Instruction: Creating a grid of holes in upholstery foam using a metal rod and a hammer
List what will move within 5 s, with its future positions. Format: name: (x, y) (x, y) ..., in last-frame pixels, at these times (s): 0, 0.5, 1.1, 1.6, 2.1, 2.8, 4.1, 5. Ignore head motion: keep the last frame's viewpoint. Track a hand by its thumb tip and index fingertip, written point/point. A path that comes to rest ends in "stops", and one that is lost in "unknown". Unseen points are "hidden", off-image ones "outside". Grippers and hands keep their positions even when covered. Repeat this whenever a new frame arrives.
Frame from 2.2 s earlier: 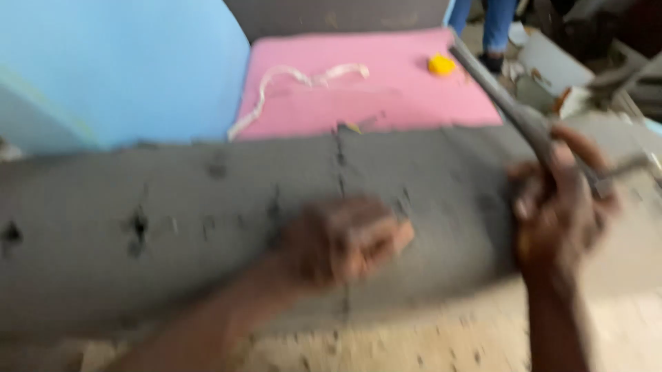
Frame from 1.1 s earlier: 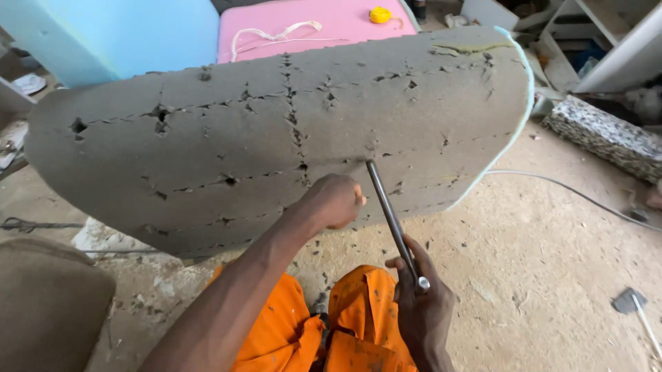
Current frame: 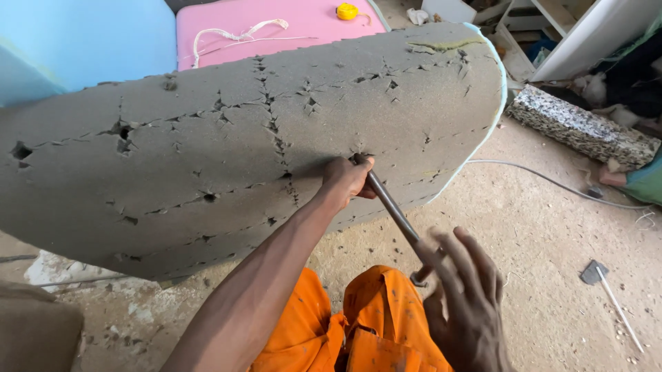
metal rod with bolt T-handle: (396, 215) (396, 205) (383, 194) (471, 205) (462, 187) (443, 177) (401, 230) (455, 244)
left hand: (374, 158)/(371, 176) (370, 159)/(373, 176) (351, 156)/(360, 172) (355, 195)/(350, 161) (359, 199)/(350, 167) (365, 203)/(348, 175) (298, 161)/(282, 158) (286, 156)/(272, 157)
right hand: (443, 290)/(424, 246) (427, 243)/(400, 221) (398, 203)/(391, 189) (477, 236)/(483, 225) (473, 222)/(470, 207) (456, 191)/(450, 178) (404, 255)/(409, 241) (462, 267)/(466, 256)

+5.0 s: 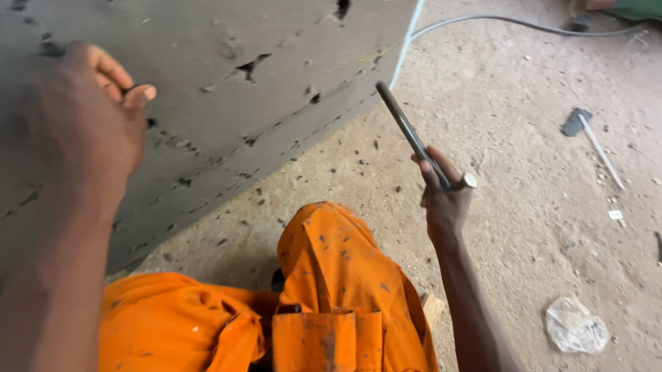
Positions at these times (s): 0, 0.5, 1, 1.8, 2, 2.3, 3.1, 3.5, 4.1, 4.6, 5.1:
metal rod with bolt T-handle: (414, 137) (413, 99) (410, 89) (373, 175) (339, 181) (338, 184) (317, 174) (371, 175) (383, 148) (376, 141) (376, 138)
left hand: (150, 85)/(124, 93) (150, 78)/(126, 85) (145, 74)/(117, 82) (155, 105)/(128, 105) (229, 209)/(227, 181) (233, 247)/(226, 218) (246, 250)/(243, 217) (229, 262)/(224, 225) (223, 261)/(221, 227) (233, 252)/(228, 212) (267, 230)/(270, 193)
right hand: (424, 162)/(429, 148) (425, 126)/(430, 109) (430, 104)/(424, 94) (386, 195)/(387, 182) (351, 201)/(352, 189) (350, 206)/(351, 191) (331, 185)/(322, 180) (380, 200)/(386, 184) (392, 172)/(397, 157) (384, 161)/(390, 147) (392, 153)/(390, 147)

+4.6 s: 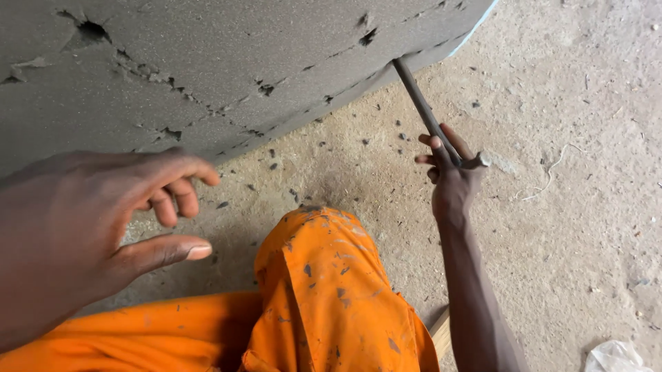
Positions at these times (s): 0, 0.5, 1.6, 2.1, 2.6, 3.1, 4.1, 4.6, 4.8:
metal rod with bolt T-handle: (426, 114) (427, 109) (516, 81) outside hidden hidden hidden hidden hidden
left hand: (213, 247)/(214, 186) (262, 229)/(274, 172) (295, 215)/(292, 187) (402, 120)/(400, 115) (319, 248)/(301, 256) outside outside outside outside
right hand: (433, 141)/(442, 124) (445, 133)/(441, 124) (538, 156)/(557, 118) unknown

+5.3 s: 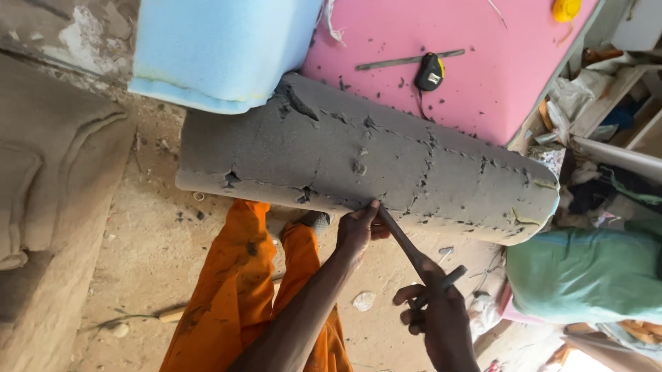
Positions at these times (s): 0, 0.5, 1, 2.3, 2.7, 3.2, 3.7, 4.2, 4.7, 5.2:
metal rod with bolt T-handle: (408, 246) (423, 275) (455, 287) (454, 271) (448, 262) (468, 266) (524, 279) (516, 262) (491, 257) (495, 260)
left hand: (379, 202)/(386, 212) (359, 219)/(362, 220) (346, 225)/(357, 195) (432, 218)/(435, 228) (432, 210)/(437, 225) (420, 231)/(419, 227) (388, 233)/(398, 208) (467, 238)/(461, 245) (462, 214)/(463, 226) (468, 221)/(466, 235)
right hand: (424, 264)/(418, 260) (447, 305)/(429, 290) (466, 330)/(466, 308) (474, 330)/(466, 298) (456, 290)/(462, 257) (490, 283)/(471, 273) (533, 313)/(523, 302) (534, 304)/(525, 272) (532, 266)/(520, 259) (540, 291)/(533, 266)

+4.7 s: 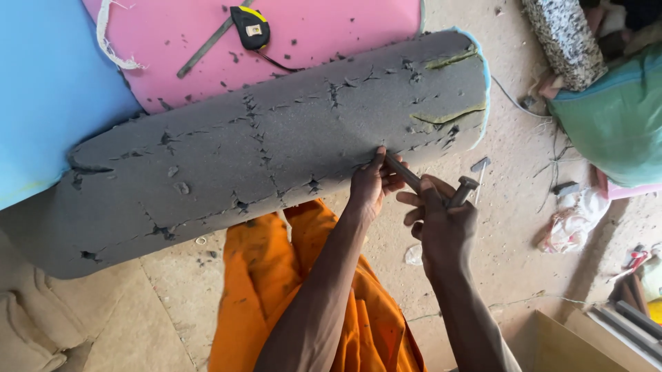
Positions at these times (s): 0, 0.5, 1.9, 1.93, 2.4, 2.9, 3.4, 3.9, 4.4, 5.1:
metal rod with bolt T-handle: (416, 183) (422, 183) (567, 180) (566, 177) (553, 173) (537, 173) (513, 172) (509, 169) (522, 171) (507, 149)
left hand: (383, 145)/(399, 154) (399, 147)/(407, 162) (379, 179)/(358, 160) (384, 182)/(357, 159) (417, 153)/(372, 151) (419, 155)/(386, 149) (403, 163)/(393, 150) (392, 171)/(389, 151) (388, 179)/(379, 150) (387, 183)/(369, 151)
right hand: (423, 183)/(420, 178) (460, 205)/(426, 181) (596, 204)/(583, 210) (597, 202)/(583, 207) (576, 195)/(570, 205) unknown

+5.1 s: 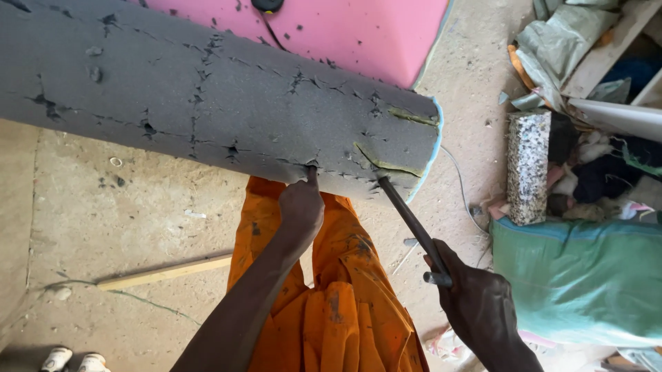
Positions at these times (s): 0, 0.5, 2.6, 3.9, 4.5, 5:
metal rod with bolt T-handle: (414, 225) (410, 230) (479, 165) outside outside outside
left hand: (310, 204)/(311, 167) (381, 178)/(399, 197) (385, 217)/(391, 175) (410, 172)/(392, 191) (418, 150)/(396, 180) (415, 153)/(399, 181)
right hand: (433, 267)/(436, 239) (430, 270)/(429, 243) (582, 165)/(570, 160) outside outside outside

